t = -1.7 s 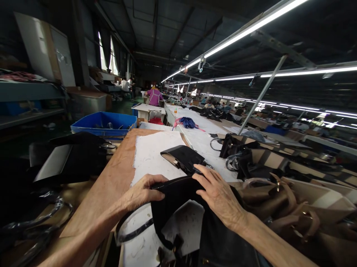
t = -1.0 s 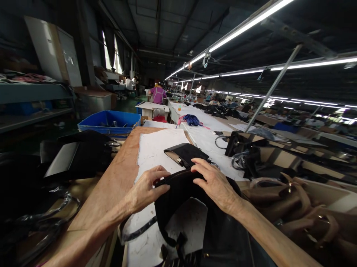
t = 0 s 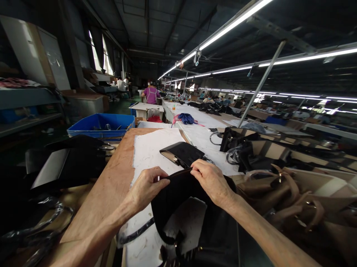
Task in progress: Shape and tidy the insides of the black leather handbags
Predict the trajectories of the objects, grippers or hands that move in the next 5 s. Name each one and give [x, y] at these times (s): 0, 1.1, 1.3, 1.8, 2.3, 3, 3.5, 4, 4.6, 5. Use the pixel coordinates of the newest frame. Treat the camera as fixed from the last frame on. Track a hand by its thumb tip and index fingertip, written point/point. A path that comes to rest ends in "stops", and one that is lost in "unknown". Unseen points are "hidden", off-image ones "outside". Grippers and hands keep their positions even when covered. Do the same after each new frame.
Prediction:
black leather handbag: [189, 199] [195, 203] [199, 201] [206, 204] [206, 201] [213, 202] [216, 203] [217, 202] [217, 203] [211, 199]
left hand: [168, 180]/[169, 182] [179, 178]/[183, 175] [180, 174]/[181, 173] [189, 170]/[193, 169] [191, 165]/[196, 167] [195, 171]/[206, 167] [214, 176]/[211, 169] [214, 171]/[221, 166] [223, 174]/[218, 172] [223, 173]/[219, 174]
right hand: [194, 170]/[194, 175] [198, 173]/[197, 172] [215, 191]/[219, 166] [233, 184]/[225, 180] [232, 181]/[225, 181] [234, 180]/[228, 180] [235, 182]/[228, 182] [235, 181]/[228, 180] [233, 181]/[226, 179] [227, 177]/[230, 183]

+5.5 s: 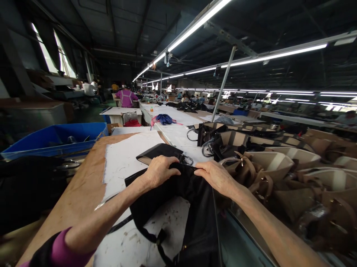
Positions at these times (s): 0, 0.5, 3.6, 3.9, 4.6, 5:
black leather handbag: [180, 197] [174, 198] outside stops
black leather handbag: [160, 151] [160, 151] [164, 160] [170, 207] [170, 227] [174, 234]
left hand: [180, 172]/[179, 164] [184, 166]/[180, 170] [148, 141]/[148, 142] [162, 154]/[166, 158] [195, 199]/[201, 170] [161, 179]/[173, 172]
right hand: [196, 171]/[201, 178] [188, 168]/[191, 175] unknown

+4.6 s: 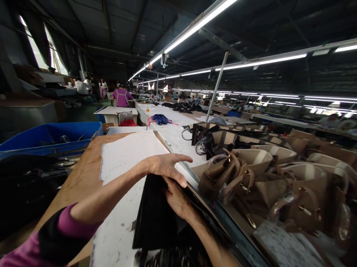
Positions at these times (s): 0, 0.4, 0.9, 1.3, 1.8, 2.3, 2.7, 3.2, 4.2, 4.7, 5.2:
black leather handbag: [165, 211] [167, 218] [179, 206] [151, 197] [150, 201] [148, 205] [148, 203] [147, 204] [144, 205] [164, 195] [173, 197]
left hand: [185, 186]/[192, 163] [156, 173]/[167, 168] [152, 167]/[157, 171] [117, 176]/[125, 176] [139, 172]/[150, 161] [152, 170]/[151, 175] [151, 170]/[148, 173] [150, 168]/[150, 172] [149, 169]/[148, 171] [137, 177]/[147, 164] [156, 172]/[165, 165]
right hand: [164, 189]/[160, 174] [178, 214]/[165, 196] [210, 210]/[209, 205] [184, 179]/[188, 180] [181, 180]/[185, 181] [182, 179]/[185, 179] [183, 175]/[181, 168] [179, 171]/[177, 172] [161, 169]/[163, 172] unknown

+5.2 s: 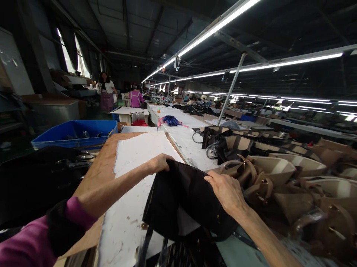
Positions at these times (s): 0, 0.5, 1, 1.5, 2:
black leather handbag: [185, 197] [192, 196] [193, 196] [193, 195] [187, 197]
left hand: [169, 170]/[177, 165] [179, 167]/[186, 166] [180, 165]/[178, 167] [179, 162]/[177, 164] [178, 162]/[177, 165]

